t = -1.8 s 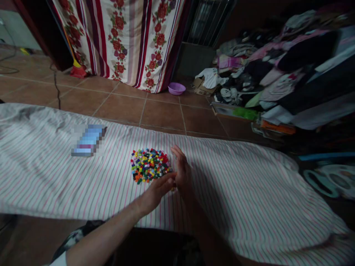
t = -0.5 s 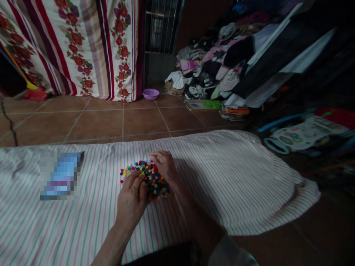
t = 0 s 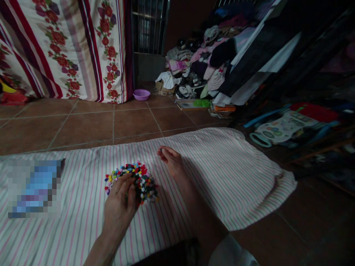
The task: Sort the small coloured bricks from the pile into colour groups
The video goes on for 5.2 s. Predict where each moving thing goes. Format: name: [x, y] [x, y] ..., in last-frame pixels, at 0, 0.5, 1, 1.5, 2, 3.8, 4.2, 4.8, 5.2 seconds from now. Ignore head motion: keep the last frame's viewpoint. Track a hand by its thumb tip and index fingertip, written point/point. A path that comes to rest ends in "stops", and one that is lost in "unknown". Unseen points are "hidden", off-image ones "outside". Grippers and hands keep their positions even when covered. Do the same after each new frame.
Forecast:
dark grey brick: hidden hidden [168, 149] [165, 152] [163, 152] stops
left hand: [132, 186]/[135, 181] [141, 187]/[144, 179] [150, 186]/[153, 180] [148, 186]/[152, 181] [143, 186]/[146, 179] unknown
right hand: [162, 149]/[160, 148] [167, 149]/[166, 146] [168, 152]/[166, 148] [165, 153]/[163, 150] [165, 153]/[160, 152] [132, 167]/[127, 166] [131, 166]/[127, 166] [135, 162]/[131, 160] [146, 155]/[144, 152]

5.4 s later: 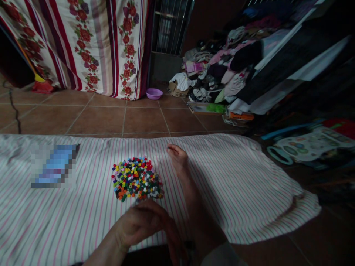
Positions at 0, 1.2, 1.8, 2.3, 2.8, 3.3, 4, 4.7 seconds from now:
red brick: hidden hidden hidden hidden hidden hidden [151, 158] [180, 147]
left hand: [155, 222]/[171, 231] [172, 233]/[184, 234] [173, 236]/[188, 244] [172, 237]/[187, 241] [172, 243]/[188, 252] [173, 240]/[187, 249] [177, 242]/[192, 250] [183, 239]/[198, 252]
right hand: [168, 150]/[166, 146] [173, 155]/[166, 151] [173, 154]/[167, 151] [163, 155]/[156, 152] [152, 162]/[146, 161] [153, 161]/[147, 163] [156, 159]/[149, 159] [181, 150]/[177, 148]

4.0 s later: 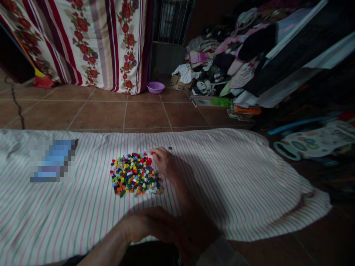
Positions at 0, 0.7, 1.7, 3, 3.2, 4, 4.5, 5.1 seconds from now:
red brick: [151, 153] [181, 143] [182, 146] stops
left hand: [175, 241]/[190, 250] [181, 238]/[197, 252] [186, 241]/[204, 253] [190, 246]/[205, 250] [190, 249]/[206, 252] [184, 238]/[195, 243] [185, 240]/[195, 242] [181, 240]/[193, 242]
right hand: [156, 155]/[149, 154] [182, 146]/[178, 143] [185, 149]/[180, 146] [186, 151]/[183, 149] [185, 151]/[182, 149] [164, 160]/[159, 162] [156, 167]/[152, 168] [154, 167]/[152, 170]

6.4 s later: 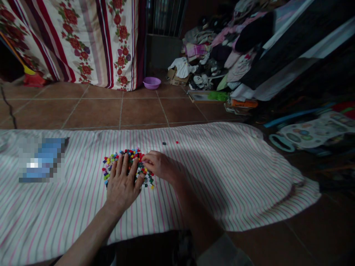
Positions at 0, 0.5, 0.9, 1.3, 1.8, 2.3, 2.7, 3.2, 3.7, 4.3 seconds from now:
pink brick: hidden [148, 160] [161, 149] [181, 140] [189, 137] [191, 140] stops
left hand: [141, 176]/[137, 159] [144, 168]/[140, 153] [147, 171]/[142, 156] [147, 173]/[143, 158] [145, 175]/[143, 160] [145, 176]/[143, 160] [144, 176]/[143, 161] [144, 177]/[142, 161] [144, 176]/[142, 160] [139, 173]/[140, 160]
right hand: [146, 163]/[143, 164] [150, 160]/[147, 162] [164, 151]/[160, 153] [183, 140]/[181, 140] [191, 138]/[190, 136] [193, 141]/[191, 140] [192, 142]/[190, 141] [193, 143]/[190, 140] [185, 141]/[182, 138] [156, 165]/[152, 166]

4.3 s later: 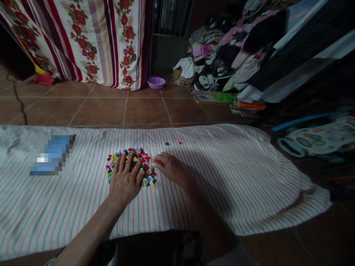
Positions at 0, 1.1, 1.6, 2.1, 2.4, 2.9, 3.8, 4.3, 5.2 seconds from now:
pale green brick: hidden hidden hidden [160, 156] [186, 146] [207, 143] [202, 140] stops
left hand: [142, 172]/[142, 159] [134, 171]/[135, 158] stops
right hand: [158, 164]/[154, 165] [155, 168]/[148, 166] [152, 167]/[149, 167] [162, 160]/[159, 162] [186, 150]/[184, 149] [208, 144]/[207, 144] [204, 142]/[202, 140] [203, 143]/[200, 140] [207, 140]/[204, 135]

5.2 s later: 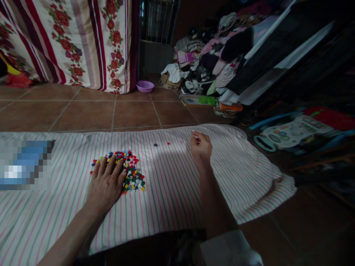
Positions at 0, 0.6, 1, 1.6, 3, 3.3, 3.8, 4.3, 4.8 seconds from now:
yellow brick: [143, 189] [143, 189] [143, 189] [139, 192] [152, 171] [156, 162] [157, 159] stops
right hand: [193, 139]/[190, 134] [149, 170]/[143, 168] [142, 193]/[142, 181] [139, 194]/[141, 185] [154, 174]/[153, 175] [158, 165]/[156, 166] [158, 161]/[156, 162] [159, 162]/[157, 161] [158, 160]/[155, 160]

